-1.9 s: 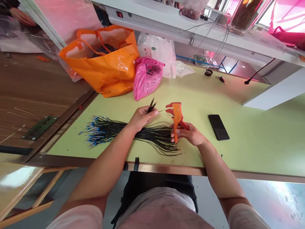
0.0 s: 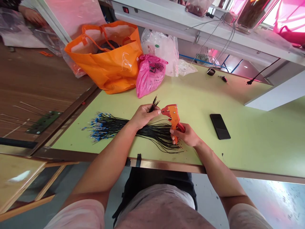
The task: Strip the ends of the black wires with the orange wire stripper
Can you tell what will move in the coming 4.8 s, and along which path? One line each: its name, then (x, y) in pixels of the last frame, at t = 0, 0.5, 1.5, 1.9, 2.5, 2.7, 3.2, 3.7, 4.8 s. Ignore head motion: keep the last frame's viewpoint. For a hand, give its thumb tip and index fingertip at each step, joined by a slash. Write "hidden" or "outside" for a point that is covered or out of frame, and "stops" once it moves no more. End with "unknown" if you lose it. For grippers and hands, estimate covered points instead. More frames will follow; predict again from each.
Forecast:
orange wire stripper: (174, 118) (175, 117) (187, 109) (188, 108) (189, 111) (190, 110) (189, 110) (188, 111) (177, 118)
small bunch of black wires: (152, 107) (152, 107) (160, 109) (163, 112) (165, 119) (168, 119) (168, 119) (166, 117) (157, 107)
left hand: (162, 112)/(159, 112) (163, 111)/(159, 111) (163, 112)/(163, 113) (166, 116)/(166, 117) (168, 122)/(165, 122) (170, 125)/(166, 125) (170, 124)/(167, 124) (171, 121)/(166, 122) (164, 111)/(160, 113)
right hand: (170, 132)/(173, 133) (169, 128)/(175, 131) (179, 122)/(178, 119) (180, 122)/(179, 118) (175, 125)/(178, 117) (174, 125)/(177, 117) (175, 123)/(178, 117) (174, 122)/(177, 117) (174, 133)/(173, 130)

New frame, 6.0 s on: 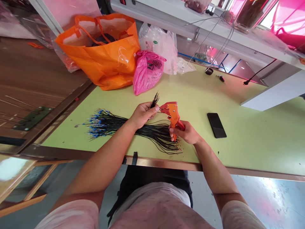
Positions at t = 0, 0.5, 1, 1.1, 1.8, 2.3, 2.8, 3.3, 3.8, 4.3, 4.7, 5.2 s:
orange wire stripper: (174, 116) (175, 114) (175, 115) (175, 116) (174, 116) (175, 114) (173, 118) (173, 119) (188, 109) (192, 108) (189, 109) (194, 107)
small bunch of black wires: (153, 104) (153, 104) (153, 104) (152, 105) (149, 105) (149, 104) (148, 105) (149, 106) (152, 108) (165, 114) (156, 106) (163, 111)
left hand: (161, 108)/(157, 111) (161, 109)/(156, 111) (161, 111)/(158, 111) (161, 111)/(158, 111) (161, 112)/(155, 112) (161, 112)/(154, 111) (160, 114)/(154, 112) (160, 113)/(155, 111) (163, 114)/(159, 113) (169, 118)/(166, 120) (164, 110)/(160, 113) (167, 114)/(164, 115)
right hand: (169, 130)/(172, 131) (168, 126)/(178, 131) (169, 128)/(177, 132) (169, 129)/(177, 133) (168, 129)/(175, 131) (168, 125)/(178, 130) (169, 134)/(168, 131) (171, 139)/(166, 129) (177, 125)/(177, 117) (179, 119)/(181, 111) (182, 124)/(179, 113) (187, 113)/(187, 110)

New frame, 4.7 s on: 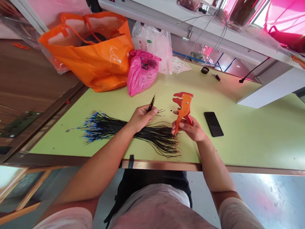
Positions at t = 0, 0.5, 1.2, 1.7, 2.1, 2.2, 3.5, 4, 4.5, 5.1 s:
orange wire stripper: (184, 109) (190, 107) (192, 106) (185, 108) (185, 107) (185, 107) (162, 130) (160, 110) (159, 110) (186, 101)
small bunch of black wires: (151, 107) (159, 112) (161, 113) (159, 114) (157, 114) (159, 113) (156, 110) (149, 114) (149, 114) (158, 109)
left hand: (160, 111)/(155, 114) (163, 114)/(160, 115) (160, 111)/(159, 104) (159, 116)/(158, 114) (159, 120)/(158, 117) (160, 122)/(159, 121) (154, 114)/(154, 112) (155, 115)/(158, 112) stops
right hand: (178, 125)/(175, 114) (183, 113)/(184, 110) (184, 111)/(184, 109) (180, 116)/(181, 112) (180, 115)/(181, 113) (180, 115)/(181, 113) (172, 134)/(166, 130) (169, 114)/(165, 110) (167, 113)/(164, 110) (180, 110)/(182, 109)

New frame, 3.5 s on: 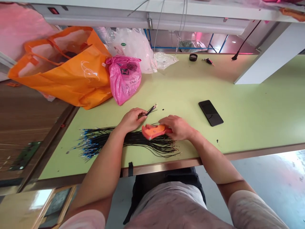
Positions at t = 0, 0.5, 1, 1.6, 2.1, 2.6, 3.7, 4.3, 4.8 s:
orange wire stripper: (155, 131) (151, 112) (151, 112) (174, 96) (183, 102) (176, 106) (164, 117) (163, 119) (163, 119)
small bunch of black wires: (148, 113) (141, 118) (141, 118) (150, 111) (150, 111) (143, 109) (143, 108) (142, 109) (140, 109)
left hand: (147, 116)/(147, 114) (147, 118)/(150, 114) (148, 117)/(151, 113) (148, 117)/(152, 113) (149, 113)/(150, 113) (151, 110)/(152, 113) (146, 111)/(147, 114) (149, 114)/(148, 117) (148, 115)/(147, 119)
right hand: (167, 134)/(160, 130) (162, 113)/(157, 110) (160, 112)/(157, 110) (170, 107)/(172, 105) (174, 110)/(174, 106) (171, 120)/(169, 113) (162, 130)/(157, 122) (158, 135)/(159, 132) (158, 134)/(164, 135)

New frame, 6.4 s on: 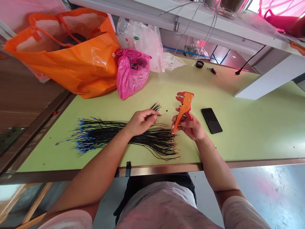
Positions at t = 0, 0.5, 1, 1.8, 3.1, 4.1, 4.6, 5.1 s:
orange wire stripper: (184, 108) (187, 108) (186, 107) (182, 110) (183, 111) (175, 115) (184, 108) (182, 109)
left hand: (157, 117)/(159, 117) (162, 125)/(167, 122) (152, 115)/(152, 116) (150, 115)/(150, 116) (151, 112)/(150, 114) (155, 110)/(153, 110) (165, 122)/(162, 122) (165, 124)/(164, 124)
right hand: (182, 126)/(177, 111) (183, 122)/(180, 109) (181, 123)/(179, 110) (177, 125)/(175, 113) (177, 123)/(177, 112) (172, 127)/(170, 122) (172, 121)/(176, 110) (169, 123)/(174, 112)

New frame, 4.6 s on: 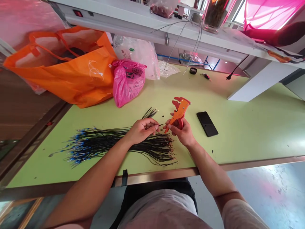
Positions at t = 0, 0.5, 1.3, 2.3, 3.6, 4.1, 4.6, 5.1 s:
orange wire stripper: (179, 113) (177, 114) (177, 114) (169, 122) (165, 125) (166, 125) (174, 117) (186, 110)
left hand: (161, 127)/(158, 128) (162, 129)/(160, 130) (157, 126)/(160, 125) (152, 116)/(150, 116) (153, 118)/(150, 119) (152, 119)/(148, 121) (152, 118)/(149, 119) (161, 136)/(164, 133)
right hand: (168, 126)/(171, 115) (165, 128)/(169, 118) (166, 126)/(170, 117) (166, 135)/(163, 128) (161, 140)/(162, 136) (159, 139)/(164, 137) (172, 128)/(168, 123) (181, 119)/(178, 113)

